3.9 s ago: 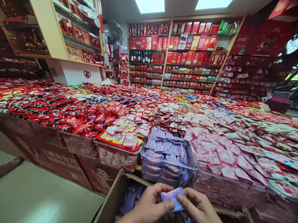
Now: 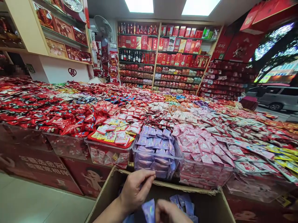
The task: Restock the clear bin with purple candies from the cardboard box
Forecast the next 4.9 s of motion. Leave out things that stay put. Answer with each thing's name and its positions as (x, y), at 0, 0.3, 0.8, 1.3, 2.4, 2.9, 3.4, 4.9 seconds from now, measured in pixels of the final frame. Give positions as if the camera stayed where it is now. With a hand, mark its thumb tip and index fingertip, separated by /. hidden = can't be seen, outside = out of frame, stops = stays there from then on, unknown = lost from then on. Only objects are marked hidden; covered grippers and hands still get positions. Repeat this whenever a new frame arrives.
purple candy packet: hidden (159, 185) (159, 190) (164, 185) (141, 134) (143, 137) (142, 138) (147, 141)
left hand: (153, 178)/(157, 174) (161, 179)/(160, 170) (162, 184)/(161, 181) (158, 179)/(154, 182) (149, 179)/(151, 177) unknown

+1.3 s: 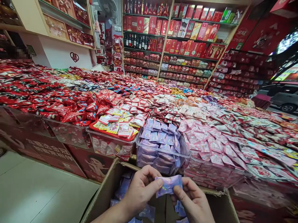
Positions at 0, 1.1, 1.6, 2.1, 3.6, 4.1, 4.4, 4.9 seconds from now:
purple candy packet: (169, 185) (145, 129) (147, 132) (145, 133) (151, 137) (151, 137) (151, 137) hidden
left hand: (163, 180)/(159, 183) (154, 179)/(155, 177) unknown
right hand: (174, 187)/(174, 187) (149, 134)/(148, 136) (145, 142)/(144, 136) (146, 137)/(147, 137) (152, 147)/(151, 145) (152, 147)/(152, 148) (162, 141)/(161, 142) outside/(150, 208)

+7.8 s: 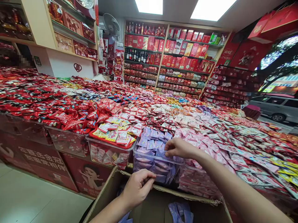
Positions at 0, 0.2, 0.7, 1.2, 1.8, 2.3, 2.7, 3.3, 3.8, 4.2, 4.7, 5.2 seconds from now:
purple candy packet: (163, 151) (167, 151) (157, 183) (175, 163) (166, 149) (166, 155) (163, 155) stops
left hand: (153, 180)/(156, 180) (154, 180)/(157, 180) (162, 199)/(164, 178) (159, 192)/(164, 185) (157, 188)/(162, 188) stops
right hand: (167, 155)/(166, 154) (171, 155)/(170, 155) (168, 186)/(171, 189) (183, 166)/(180, 166) (173, 147)/(169, 143) (174, 158)/(174, 158) (173, 159)/(171, 159) (156, 155)/(153, 151) (148, 152)/(148, 153) (153, 156)/(153, 156) (150, 156)/(150, 157) (149, 155)/(148, 156)

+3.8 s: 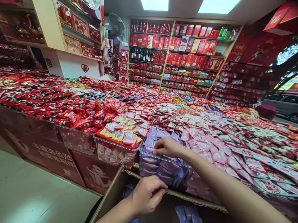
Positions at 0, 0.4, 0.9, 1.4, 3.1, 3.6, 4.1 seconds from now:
left hand: (163, 193)/(168, 192) (163, 191)/(168, 191) (163, 192)/(168, 192) (164, 191)/(169, 191) (166, 190)/(171, 191) (165, 191)/(169, 192) outside/(180, 196)
right hand: (155, 153)/(155, 153) (160, 157)/(160, 156) (157, 156)/(157, 157) (156, 155)/(154, 156) unknown

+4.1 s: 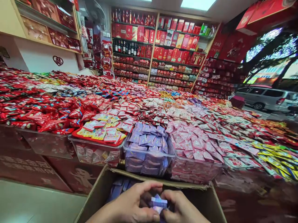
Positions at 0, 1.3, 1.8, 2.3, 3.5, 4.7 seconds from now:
purple candy packet: (159, 203) (172, 151) (138, 145) stops
purple candy packet: hidden hidden hidden (145, 178) (158, 185) (154, 145)
purple candy packet: hidden hidden hidden hidden (152, 215) (146, 199)
right hand: (162, 212)/(161, 211) (172, 153)/(170, 149) (142, 141)/(139, 141) (144, 141)/(142, 143) (158, 188)/(160, 178) (161, 140)/(160, 141)

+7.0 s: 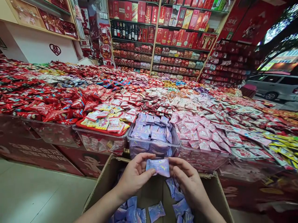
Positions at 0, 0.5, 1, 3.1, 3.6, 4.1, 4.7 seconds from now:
purple candy packet: (158, 167) (161, 169) (163, 172) hidden hidden hidden hidden
purple candy packet: (156, 211) (156, 211) hidden (153, 188) (154, 176) (155, 167) (158, 173)
left hand: (156, 170)/(155, 156) (155, 172)/(151, 152) (153, 176)/(152, 155) (151, 169)/(154, 161) (151, 162)/(149, 172) (157, 171)/(154, 157) (158, 172)/(154, 169)
right hand: (172, 168)/(168, 160) (165, 174)/(166, 174) (164, 163)/(162, 164) (149, 193)/(156, 183) (160, 170)/(159, 174) (166, 174)/(166, 158) (161, 175)/(160, 170)

